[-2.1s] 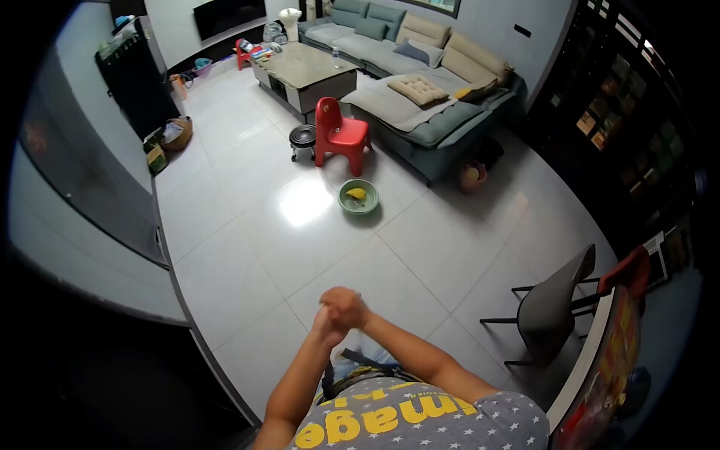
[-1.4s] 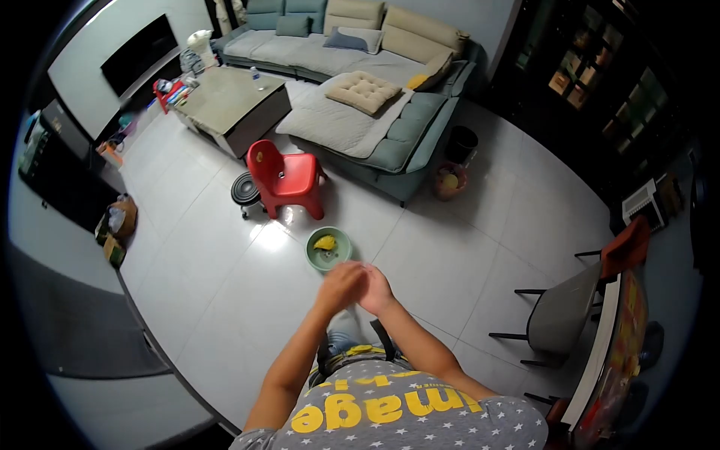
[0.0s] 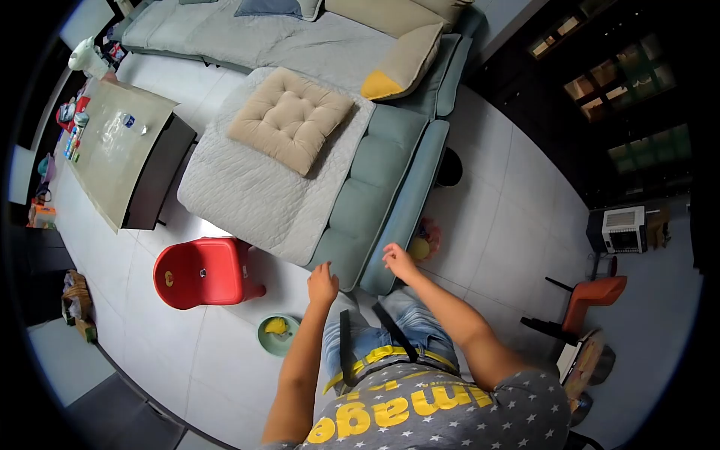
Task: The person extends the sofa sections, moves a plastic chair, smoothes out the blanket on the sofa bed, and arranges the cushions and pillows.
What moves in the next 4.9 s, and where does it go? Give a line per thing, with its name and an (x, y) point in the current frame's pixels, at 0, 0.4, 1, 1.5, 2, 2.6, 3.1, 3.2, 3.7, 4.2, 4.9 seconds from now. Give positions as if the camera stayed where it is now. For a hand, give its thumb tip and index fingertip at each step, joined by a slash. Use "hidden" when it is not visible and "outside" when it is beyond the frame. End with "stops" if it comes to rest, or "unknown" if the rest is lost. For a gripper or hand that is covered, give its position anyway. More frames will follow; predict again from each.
tufted teal sofa cushion: (368, 193) (368, 193) (368, 193) (368, 193) (368, 192) (370, 185) (390, 194) (390, 195) (386, 196) (390, 194) (390, 184)
left hand: (334, 277)/(328, 263) (342, 263)/(335, 252) (388, 253)/(383, 250) (376, 243)/(371, 243) (376, 243)/(376, 246) (383, 243)/(384, 245) (400, 251)/(400, 254) (396, 249)/(396, 251) (380, 240)/(380, 240) (376, 217)/(364, 216) (387, 195)/(375, 190)
right hand: (388, 257)/(385, 251) (403, 246)/(398, 240) (430, 200)/(425, 192) (408, 159)/(407, 152) (409, 155)/(410, 152) (421, 141)/(420, 140) (435, 148)/(435, 147) (431, 148)/(431, 148) (419, 148)/(420, 147) (408, 159)/(400, 152) (393, 170)/(382, 164)

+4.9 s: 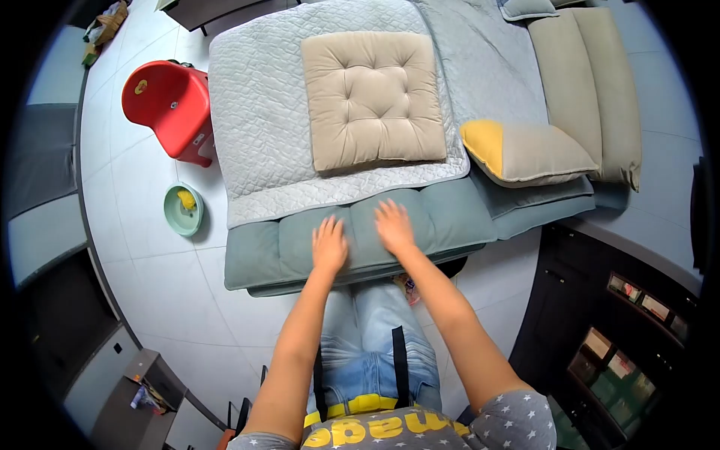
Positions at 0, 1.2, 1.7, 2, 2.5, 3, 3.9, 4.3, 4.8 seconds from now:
left hand: (343, 240)/(340, 221) (475, 313)/(481, 315) (529, 363)/(532, 354) (546, 335)/(552, 322) (571, 268)/(575, 256) (571, 220)/(568, 210) (559, 204)/(556, 206) (562, 207)/(559, 209) (560, 204)/(557, 201)
right hand: (379, 226)/(378, 209) (494, 358)/(501, 343) (515, 377)/(524, 369) (536, 352)/(546, 342) (587, 282)/(592, 270) (599, 207)/(600, 199) (590, 192)/(590, 191) (594, 195)/(593, 194) (588, 192)/(588, 192)

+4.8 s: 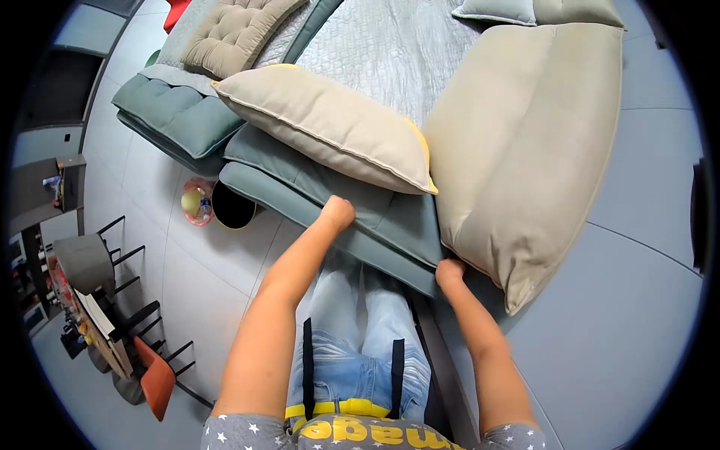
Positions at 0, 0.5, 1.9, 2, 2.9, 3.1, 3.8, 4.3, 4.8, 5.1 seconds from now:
large beige back cushion: (526, 152) (526, 152) (526, 152) (526, 152) (526, 152) (538, 121) (547, 127) (548, 140) (543, 132) (543, 132)
left hand: (342, 220)/(343, 216) (265, 175)/(273, 183) (270, 165)/(265, 150) (279, 173)/(279, 151) (420, 222)/(432, 197) (465, 262)/(474, 229) (520, 281)/(512, 273) (385, 252)/(389, 239) (296, 256)/(297, 242) (252, 272)/(253, 262)
right hand: (444, 269)/(446, 271) (347, 218)/(354, 212) (353, 223)/(362, 213) (358, 222)/(367, 208) (541, 256)/(579, 260) (534, 269)/(565, 286) (559, 291)/(553, 306) (512, 297)/(516, 306) (394, 167)/(399, 144) (400, 171)/(399, 153)

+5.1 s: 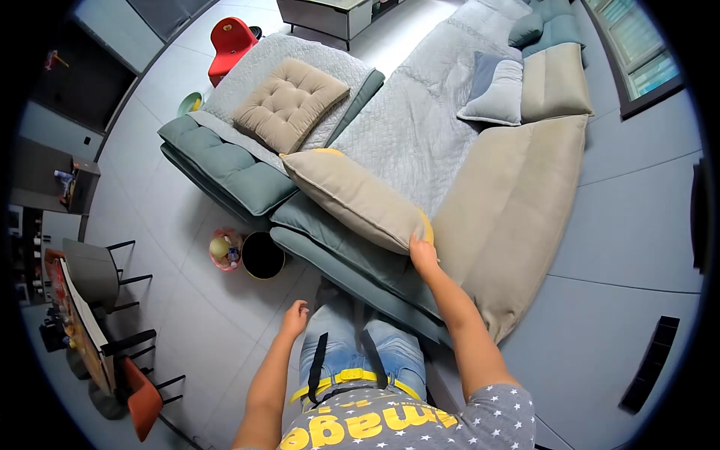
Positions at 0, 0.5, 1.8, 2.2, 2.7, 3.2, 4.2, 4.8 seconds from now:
beige pillow with yellow corners: (359, 200) (371, 198) (409, 185) (445, 163) (440, 172) (444, 177) (456, 171) (456, 171)
left hand: (304, 310)/(306, 303) (323, 273)/(315, 245) (397, 213)/(388, 213) (435, 205)/(429, 205) (391, 223)/(397, 212) (317, 259)/(317, 249) (135, 305)/(139, 312) (97, 216)/(95, 221)
right hand: (416, 246)/(416, 234) (435, 225)/(430, 217) (434, 178)/(432, 189) (466, 166)/(472, 172) (427, 211)/(437, 226) (439, 231)/(446, 237) (180, 265)/(181, 266) (142, 192)/(144, 199)

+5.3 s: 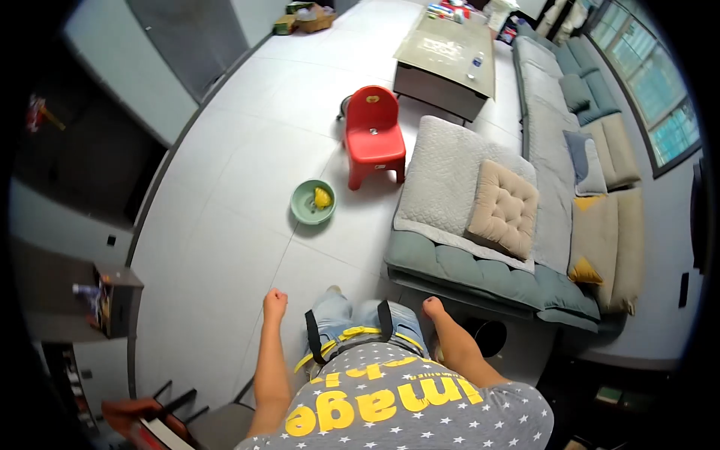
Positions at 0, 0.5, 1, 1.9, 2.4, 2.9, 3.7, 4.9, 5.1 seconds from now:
red plastic chair: (374, 135) (374, 135) (374, 135) (372, 132) (335, 135) (333, 125) hidden (363, 145) (363, 145)
small grey quilted blanket: (459, 189) (459, 189) (459, 189) (459, 189) (459, 189) (459, 189) (459, 189) (459, 189) (484, 190)
left hand: (285, 293)/(281, 299) (350, 160)/(344, 161) (372, 100)/(371, 86) (353, 99)/(349, 93) (310, 109)/(305, 104) (331, 91)/(327, 88) (484, 55)/(485, 56) (537, 157)/(543, 161) (532, 167)/(536, 170)
right hand: (423, 299)/(423, 302) (430, 240)/(434, 238) (415, 144)/(421, 143) (382, 96)/(384, 89) (334, 94)/(331, 90) (381, 99)/(379, 95) (494, 99)/(497, 101) (520, 153)/(519, 156) (538, 178)/(539, 181)

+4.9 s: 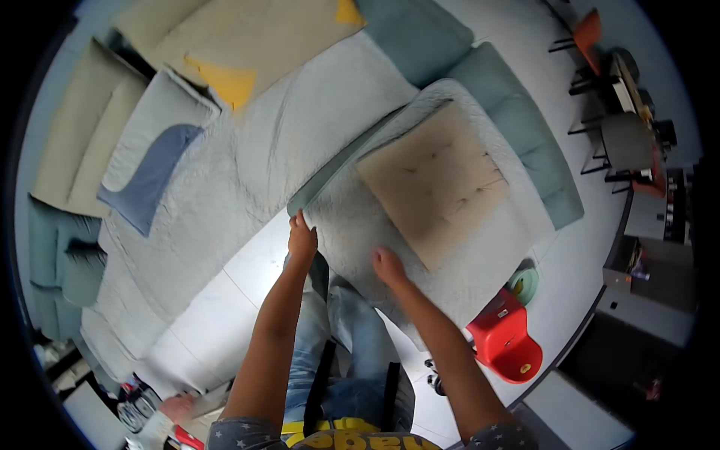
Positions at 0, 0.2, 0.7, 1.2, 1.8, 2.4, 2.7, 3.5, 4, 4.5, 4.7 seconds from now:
small grey quilted blanket: (411, 219) (407, 226) (393, 225) (394, 208) (441, 176) (462, 167) (457, 166) (445, 151) (405, 131) stops
long grey quilted blanket: (259, 163) (259, 163) (259, 163) (259, 163) (259, 163) (259, 163) (259, 163) (259, 163) (293, 123) (295, 122) (293, 115)
left hand: (314, 228)/(299, 211) (313, 215)/(304, 204) (303, 204)/(301, 203) (297, 200)/(292, 189) (398, 133)/(405, 119) (426, 155)/(427, 125) (425, 154)/(426, 125) (373, 120)/(370, 100) (330, 119)/(328, 101) (340, 110)/(335, 90) (337, 119)/(333, 96)
right hand: (374, 255)/(374, 250) (355, 189)/(351, 183) (346, 158)/(344, 156) (338, 157)/(337, 152) (446, 141)/(451, 130) (468, 105)/(470, 98) (466, 106)/(464, 102) (424, 85)/(423, 80) (398, 82)/(407, 80) (401, 65)/(411, 62) (396, 81)/(412, 70)

